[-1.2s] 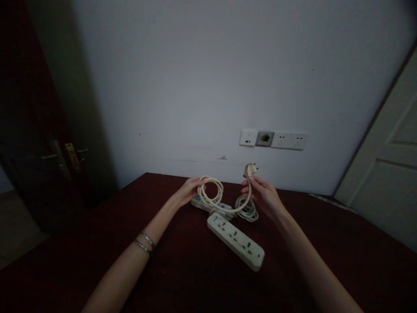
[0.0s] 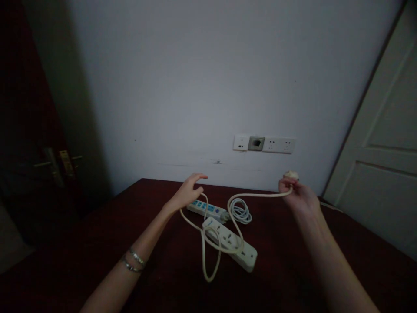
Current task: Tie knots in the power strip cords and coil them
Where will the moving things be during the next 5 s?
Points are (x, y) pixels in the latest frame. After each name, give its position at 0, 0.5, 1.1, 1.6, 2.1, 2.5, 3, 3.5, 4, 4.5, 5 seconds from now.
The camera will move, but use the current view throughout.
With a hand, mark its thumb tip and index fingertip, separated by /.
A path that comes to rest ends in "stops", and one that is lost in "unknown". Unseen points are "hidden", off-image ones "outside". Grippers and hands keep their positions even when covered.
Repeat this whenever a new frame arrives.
white power strip cord with plug: (229, 213) (231, 206) (233, 211) (225, 223) (210, 174) (214, 142) (211, 151) (229, 174) (236, 188) (238, 188) (218, 173)
left hand: (200, 190)/(207, 178) (233, 214)/(233, 220) (230, 215)/(231, 228) (223, 233)/(223, 247) (205, 180)/(204, 192) (208, 141)/(211, 155) (193, 152)/(197, 161) (223, 195)/(222, 197) (235, 213)/(246, 200) (240, 195)/(245, 192) (220, 178)/(221, 176)
right hand: (289, 181)/(298, 177) (275, 176)/(286, 173) (284, 179)/(295, 176) (280, 176)/(292, 176) (268, 178)/(264, 175) (242, 191)/(239, 200) (244, 196)/(236, 200) (256, 179)/(248, 179) (234, 201)/(238, 202) (237, 197)/(240, 202) (232, 192)/(235, 206)

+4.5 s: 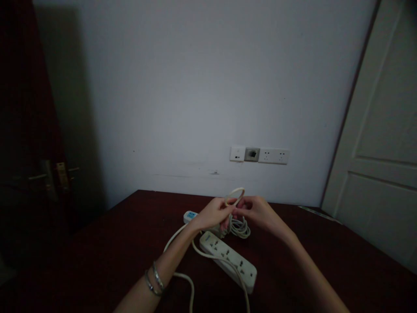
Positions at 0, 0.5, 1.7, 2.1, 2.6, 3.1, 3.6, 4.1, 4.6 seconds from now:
white power strip cord with plug: (235, 200) (214, 185) (236, 200) (230, 203) (231, 207) (227, 205) (223, 203) (228, 208) (232, 209)
left hand: (237, 207)/(242, 205) (217, 190)/(218, 188) (238, 209)/(245, 199) (232, 202)/(224, 183) (230, 213)/(233, 191) (226, 205)/(223, 185) (225, 195)/(219, 184) (228, 204)/(234, 200) (234, 209)/(235, 194)
right hand: (233, 210)/(237, 215) (228, 204)/(232, 219) (241, 193)/(241, 195) (242, 193)/(241, 195) (235, 197)/(233, 199) (235, 194)/(233, 196) (241, 191)/(240, 191) (244, 191)/(241, 190) (250, 187)/(247, 187)

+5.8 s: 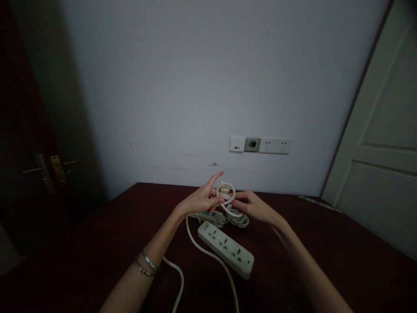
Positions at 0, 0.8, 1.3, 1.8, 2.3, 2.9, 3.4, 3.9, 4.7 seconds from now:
left hand: (225, 202)/(223, 174) (219, 195)/(216, 170) (218, 200)/(221, 180) (217, 200)/(218, 184) (216, 197)/(218, 185) (224, 201)/(231, 188) (218, 188)/(229, 186) (220, 189)/(231, 188) (219, 189)/(231, 189)
right hand: (229, 200)/(223, 208) (225, 199)/(231, 213) (228, 209)/(238, 221) (226, 215)/(223, 214) (228, 193)/(228, 186) (232, 189)/(235, 199) (231, 186)/(231, 197) (232, 187)/(228, 195) (231, 188)/(233, 199)

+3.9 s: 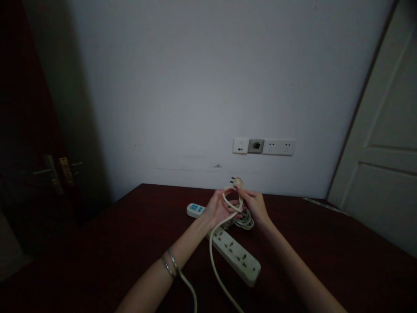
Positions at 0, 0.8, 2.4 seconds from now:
white power strip cord with plug: (233, 205) (231, 206) (228, 197)
left hand: (225, 191)/(236, 190) (224, 191)/(236, 190) (228, 182)/(231, 183)
right hand: (237, 188)/(233, 196) (236, 189)/(238, 200) (228, 175)/(224, 186)

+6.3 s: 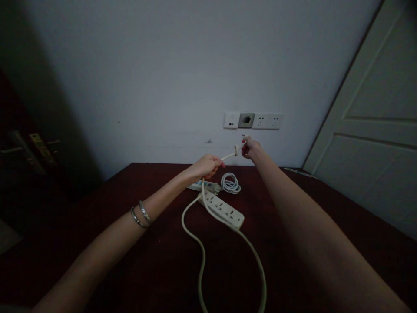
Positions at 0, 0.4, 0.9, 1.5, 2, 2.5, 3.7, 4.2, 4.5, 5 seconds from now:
white power strip cord with plug: (227, 157) (218, 164) (222, 166) (221, 164) (244, 193) (214, 147) (230, 168) (231, 170) (220, 159) (219, 156)
left hand: (224, 163)/(225, 168) (211, 170)/(211, 172) (218, 169)/(218, 175) (224, 174)/(224, 175) (237, 218)/(244, 212) (203, 153)/(206, 153) (221, 184)/(231, 183) (232, 182)/(238, 179) (216, 161)/(219, 161) (217, 159)/(218, 158)

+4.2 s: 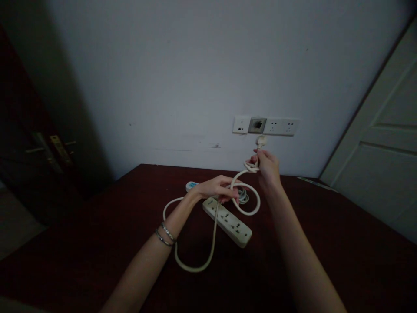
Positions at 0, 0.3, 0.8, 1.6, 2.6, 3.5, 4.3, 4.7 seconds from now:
white power strip cord with plug: (240, 183) (228, 169) (227, 166) (225, 169) (223, 169) (221, 174) (231, 171) (238, 171)
left hand: (240, 197)/(247, 193) (224, 173)/(227, 171) (225, 171)/(226, 168) (225, 177)/(223, 175) (225, 173)/(224, 170) (221, 180)/(222, 162) (230, 173)/(231, 173) (244, 187)/(239, 174)
right hand: (257, 148)/(256, 151) (246, 155)/(246, 154) (232, 167)/(235, 165) (232, 166)/(231, 168) (233, 172)/(225, 158) (226, 174)/(219, 171) (235, 157)/(231, 161) (246, 150)/(244, 154)

